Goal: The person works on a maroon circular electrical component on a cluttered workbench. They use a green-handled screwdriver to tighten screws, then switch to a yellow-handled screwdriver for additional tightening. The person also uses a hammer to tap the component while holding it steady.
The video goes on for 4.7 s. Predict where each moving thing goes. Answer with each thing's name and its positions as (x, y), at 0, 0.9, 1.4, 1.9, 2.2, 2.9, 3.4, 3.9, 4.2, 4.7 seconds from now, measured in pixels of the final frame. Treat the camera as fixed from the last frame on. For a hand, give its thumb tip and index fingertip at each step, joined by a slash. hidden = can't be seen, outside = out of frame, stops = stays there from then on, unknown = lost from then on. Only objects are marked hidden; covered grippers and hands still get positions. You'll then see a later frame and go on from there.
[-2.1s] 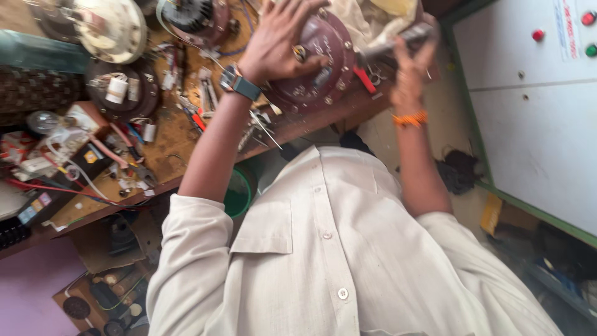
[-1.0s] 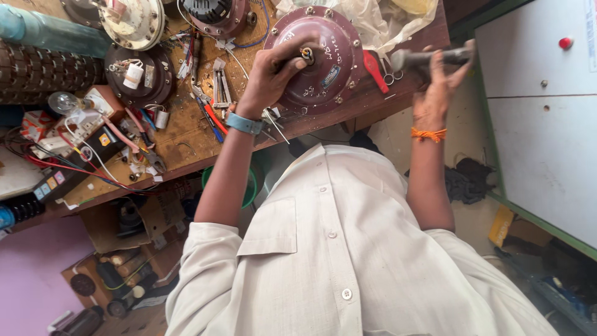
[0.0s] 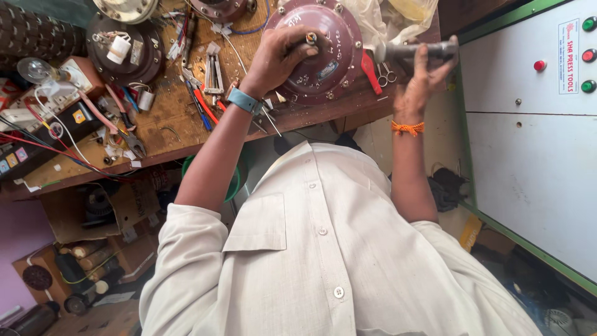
maroon circular fan motor housing: (312, 51) (310, 52) (309, 54) (321, 53) (320, 56) (316, 63) (312, 62) (313, 62) (315, 65) (312, 59)
heavy steel bolt-shaped hammer: (415, 50) (457, 39) (425, 62) (440, 86) (498, 80) (405, 51) (415, 73) (458, 62) (434, 64) (415, 67)
left hand: (317, 49)/(320, 35) (312, 48)/(318, 27) (318, 46)/(320, 32) (345, 42)/outside (346, 62)/outside (335, 62)/(344, 22) (315, 65)/(325, 53) (316, 66)/(325, 51) (318, 60)/(327, 50) (323, 54)/(324, 41)
right hand: (432, 38)/(468, 30) (455, 28)/(492, 30) (439, 52)/(465, 46) (454, 78)/(474, 80) (516, 78)/(550, 82) (412, 45)/(462, 37) (417, 68)/(452, 59) (459, 57)/(516, 61) (440, 62)/(480, 54) (421, 56)/(442, 48)

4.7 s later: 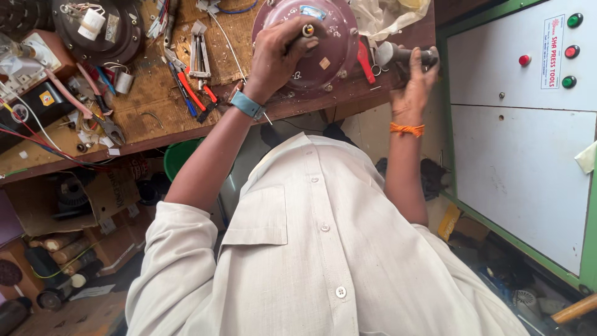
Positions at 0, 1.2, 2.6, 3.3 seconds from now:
maroon circular fan motor housing: (306, 43) (307, 41) (313, 33) (306, 33)
heavy steel bolt-shaped hammer: (408, 56) (415, 56) (433, 51) (419, 60)
left hand: (318, 38)/(320, 24) (337, 46)/outside (317, 39)/(323, 27) (313, 40)/(320, 26)
right hand: (415, 45)/(435, 38) (416, 36)/(444, 30) (441, 48)/(474, 42) (419, 38)/(448, 40)

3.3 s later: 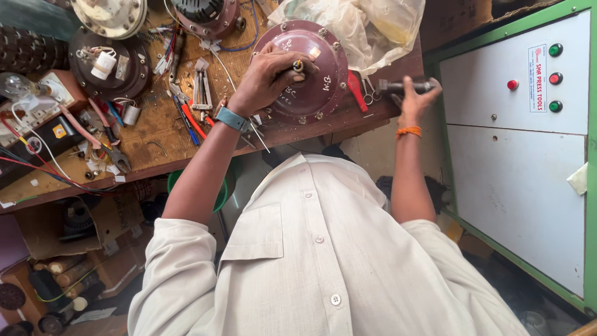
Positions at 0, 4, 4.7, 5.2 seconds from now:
maroon circular fan motor housing: (298, 72) (314, 84) stops
heavy steel bolt-shaped hammer: (407, 87) hidden (369, 85) (369, 85)
left hand: (305, 78)/(311, 66) (336, 94)/(336, 73) (323, 94)/(326, 75) (332, 104)/(324, 66)
right hand: (405, 68)/(433, 68) outside outside outside

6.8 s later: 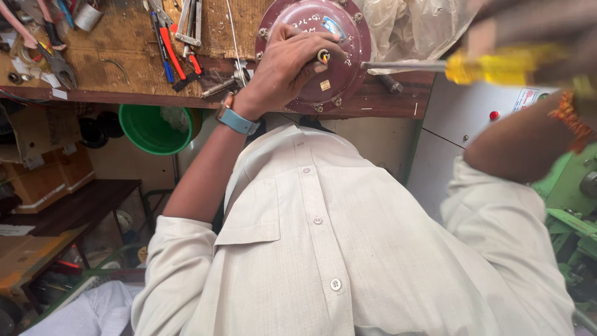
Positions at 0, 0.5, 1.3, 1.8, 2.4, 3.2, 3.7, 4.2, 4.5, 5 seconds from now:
maroon circular fan motor housing: (313, 56) (316, 57) (319, 58) (326, 41) (320, 37) (322, 32) (327, 41) (322, 42) (323, 39) (322, 32)
yellow-handled screwdriver: (459, 67) (493, 108) (522, 59) (525, 69) (509, 61) (457, 88) (452, 77) (450, 72) (425, 98) (424, 101)
left hand: (329, 67)/(340, 48) (336, 75)/(336, 58) (328, 49)/(332, 29) (326, 27)/(311, 26) (353, 60)/(370, 51) (357, 64)/(365, 52) (363, 22)/(326, 7) (344, 44)/(336, 14) (336, 29)/(337, 13) (328, 30)/(332, 10)
right hand: (496, 63)/(534, 28) outside outside outside/(578, 67) outside/(595, 83) (596, 145)/(535, 103) (577, 95)/(520, 99) (483, 98)/(498, 107) (449, 104)/(484, 97) (435, 135)/(479, 89)

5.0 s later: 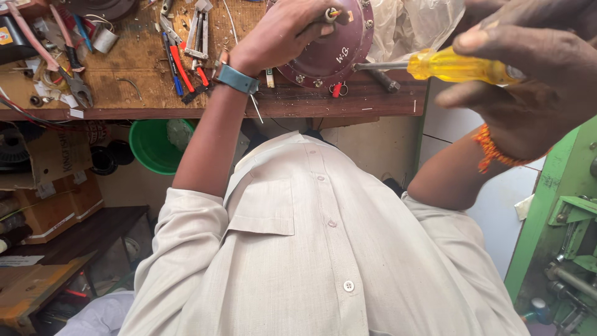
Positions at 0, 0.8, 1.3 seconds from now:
yellow-handled screwdriver: (422, 65) (409, 77) (413, 50)
left hand: (324, 33)/(327, 14) (339, 27)/(333, 11) (337, 23)/(337, 11)
right hand: (437, 100)/(472, 41) (505, 38)/(506, 16) (472, 27)/(505, 6)

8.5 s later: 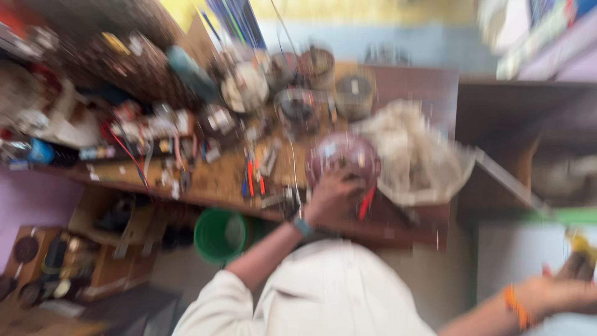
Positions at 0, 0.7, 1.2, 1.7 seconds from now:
maroon circular fan motor housing: (342, 166) (343, 173) (344, 176) (347, 178)
yellow-handled screwdriver: (571, 235) (538, 225) (512, 216) (453, 207)

